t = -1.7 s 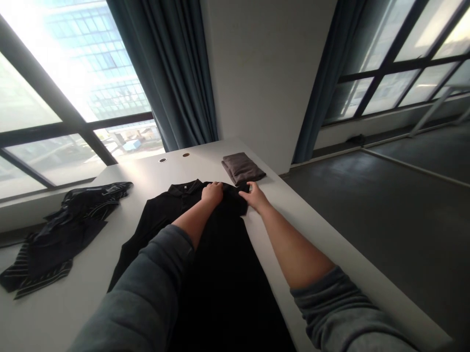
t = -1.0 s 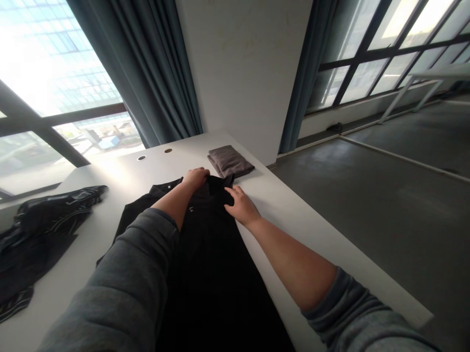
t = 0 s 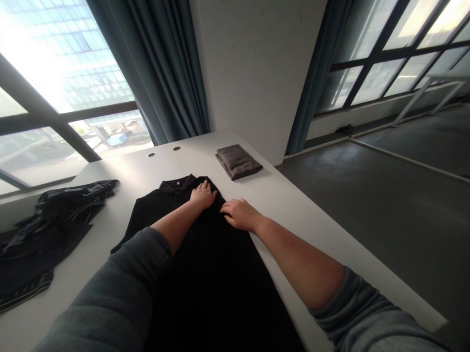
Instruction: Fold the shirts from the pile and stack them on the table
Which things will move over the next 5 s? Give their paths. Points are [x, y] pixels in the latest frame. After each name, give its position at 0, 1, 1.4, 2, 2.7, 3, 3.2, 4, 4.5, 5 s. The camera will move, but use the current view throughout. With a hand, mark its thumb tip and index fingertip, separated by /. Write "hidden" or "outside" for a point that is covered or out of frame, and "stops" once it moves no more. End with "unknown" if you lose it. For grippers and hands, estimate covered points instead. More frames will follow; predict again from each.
left hand: [216, 190]/[211, 185] [208, 181]/[204, 181] [212, 176]/[211, 177] [215, 185]/[214, 178] [223, 185]/[218, 177] [221, 183]/[217, 177] [208, 181]/[204, 175] [184, 194]/[182, 184] [106, 336]/[112, 302] outside
right hand: [225, 217]/[220, 215] [225, 220]/[222, 215] [226, 213]/[224, 211] [225, 214]/[222, 212] [225, 213]/[224, 214] [226, 214]/[224, 214] [225, 214]/[223, 214] [222, 216]/[218, 201] [217, 260]/[208, 241] [201, 253]/[199, 243]

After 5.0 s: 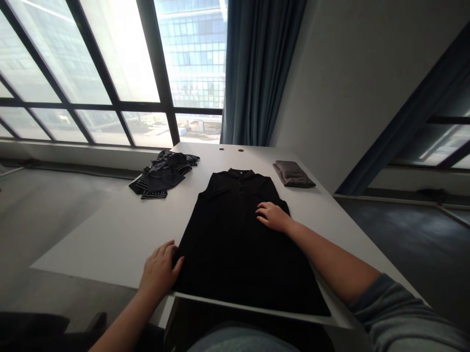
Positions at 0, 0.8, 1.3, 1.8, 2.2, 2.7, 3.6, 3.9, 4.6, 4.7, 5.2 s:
black polo shirt: [241, 225] [236, 226] [238, 228] [253, 226] [254, 228] [253, 230] [257, 223] [257, 223] [264, 226] [264, 226] [254, 219]
left hand: [179, 256]/[178, 250] [174, 268]/[173, 267] [178, 265]/[178, 267] [214, 266]/[216, 264] [236, 287]/[238, 279] [243, 281]/[246, 273] [278, 282]/[283, 274] [285, 236]/[287, 236] [275, 185]/[277, 187] [274, 184]/[274, 186] [257, 172]/[258, 174]
right hand: [256, 218]/[253, 213] [202, 194]/[200, 197] [212, 186]/[210, 188] [239, 187]/[235, 188] [249, 197]/[244, 198] [245, 200]/[240, 197] [277, 196]/[278, 193] [293, 207]/[292, 206] [314, 291]/[316, 290] [316, 293]/[316, 287] [295, 288]/[283, 273]

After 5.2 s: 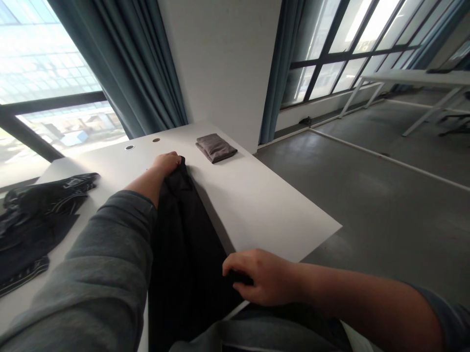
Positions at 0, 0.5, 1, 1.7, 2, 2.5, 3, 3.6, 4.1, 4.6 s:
black polo shirt: [185, 227] [175, 231] [177, 232] [178, 228] stops
left hand: [177, 164]/[179, 165] [169, 180]/[169, 181] [173, 192]/[171, 189] [170, 211]/[171, 203] [169, 210]/[172, 202] [183, 217]/[179, 201] [178, 217]/[173, 202] [160, 291]/[166, 265] outside/[156, 342] [146, 343]/[150, 344]
right hand: [238, 287]/[223, 281] [201, 328]/[188, 313] [203, 234]/[199, 237] [176, 179]/[172, 179] [179, 174]/[178, 171] [175, 177]/[176, 169] [185, 194]/[179, 183] [220, 266]/[204, 268] [236, 286]/[213, 293] [229, 260]/[214, 269]

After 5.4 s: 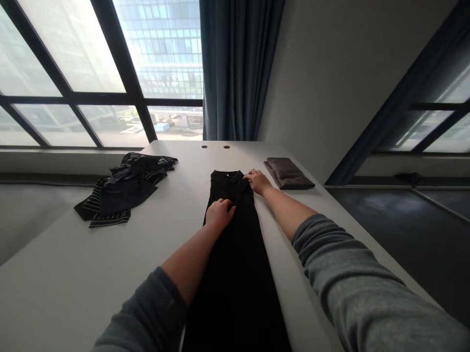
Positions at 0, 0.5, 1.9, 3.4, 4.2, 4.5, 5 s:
left hand: [234, 208]/[232, 206] [232, 206]/[232, 208] [225, 204]/[225, 206] [219, 205]/[228, 203] [231, 215]/[230, 207] [228, 229]/[231, 214] [239, 258]/[239, 240]

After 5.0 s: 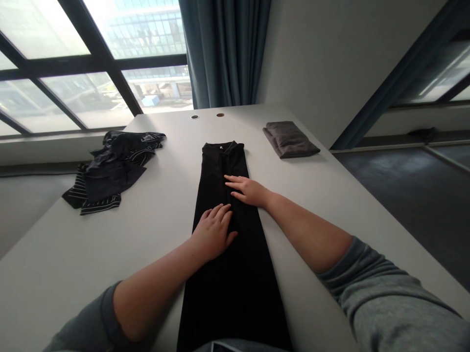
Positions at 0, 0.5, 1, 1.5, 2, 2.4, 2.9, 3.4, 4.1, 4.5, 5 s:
left hand: [236, 233]/[236, 215] [241, 238]/[239, 215] [221, 183]/[219, 176] [231, 173]/[227, 169] [226, 169]/[225, 172] [226, 169]/[227, 171] [228, 171]/[228, 165] [229, 172]/[228, 163] [210, 218]/[216, 204] [206, 273]/[218, 249] [182, 335]/[197, 322]
right hand: [232, 193]/[223, 185] [227, 194]/[221, 181] [239, 155]/[235, 154] [230, 151]/[228, 151] [226, 150]/[224, 151] [225, 153]/[223, 151] [232, 151]/[227, 147] [228, 154]/[228, 145] [242, 213]/[234, 199] [251, 269]/[237, 249] [281, 318]/[262, 318]

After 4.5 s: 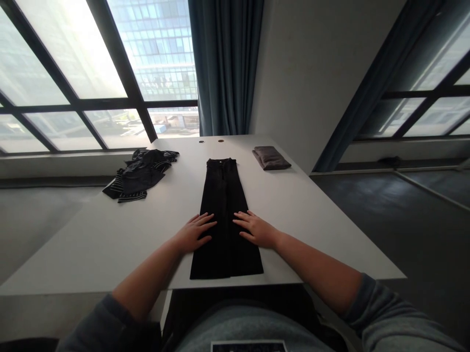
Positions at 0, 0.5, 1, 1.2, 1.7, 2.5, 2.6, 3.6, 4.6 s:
black polo shirt: [224, 207] [224, 207] [225, 206] [225, 205] [225, 209] [226, 202] [226, 201] [225, 198] [224, 198]
left hand: [210, 238]/[218, 222] [194, 268]/[203, 263] [192, 274]/[196, 275] [194, 273]/[196, 276] [195, 283]/[202, 282] [197, 229]/[198, 225] [196, 215]/[197, 215] [206, 211]/[208, 208] [201, 234]/[205, 231]
right hand: [240, 234]/[231, 222] [258, 257]/[245, 257] [263, 270]/[252, 269] [264, 268]/[257, 272] [267, 274]/[259, 273] [261, 230]/[256, 227] [258, 216]/[254, 212] [248, 204]/[244, 203] [255, 228]/[246, 227]

